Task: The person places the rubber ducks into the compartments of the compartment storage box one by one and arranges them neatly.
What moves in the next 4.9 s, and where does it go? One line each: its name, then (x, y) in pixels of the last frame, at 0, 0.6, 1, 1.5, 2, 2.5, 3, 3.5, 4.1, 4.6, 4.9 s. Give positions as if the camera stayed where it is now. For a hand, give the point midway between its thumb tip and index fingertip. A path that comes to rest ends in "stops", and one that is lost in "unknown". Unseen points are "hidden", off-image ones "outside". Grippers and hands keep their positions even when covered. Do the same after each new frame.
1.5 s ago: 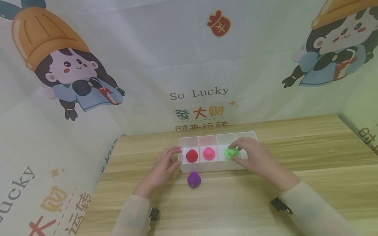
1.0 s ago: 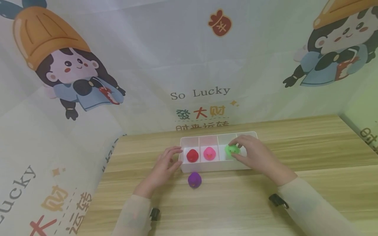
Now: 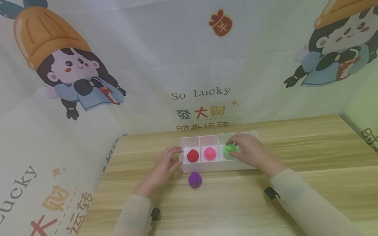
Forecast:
right hand: (220, 147) (219, 148) (219, 148) (220, 149) (220, 149) (218, 147) (215, 144) (210, 152) (203, 161) (197, 168) (194, 171)

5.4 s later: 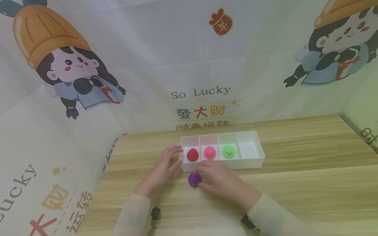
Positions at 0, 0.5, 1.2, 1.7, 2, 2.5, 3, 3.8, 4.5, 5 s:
purple rubber duck: (195, 179) (195, 180) (195, 179) (195, 179) (194, 179) (195, 179) (197, 179) (200, 178) (206, 176) (211, 174)
right hand: (191, 175) (190, 176) (189, 176) (188, 176) (187, 176) (187, 176) (188, 176) (192, 176) (198, 175) (203, 173)

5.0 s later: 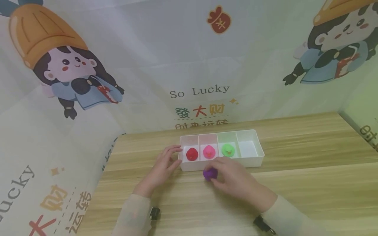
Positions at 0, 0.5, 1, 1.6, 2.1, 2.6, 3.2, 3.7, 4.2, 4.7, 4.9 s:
purple rubber duck: (210, 173) (215, 172) (218, 170) (224, 166) (227, 162) (232, 159) (240, 153) (245, 149) (249, 148) stops
right hand: (202, 172) (207, 170) (211, 169) (216, 166) (218, 161) (223, 158) (230, 152) (236, 149) (239, 147) stops

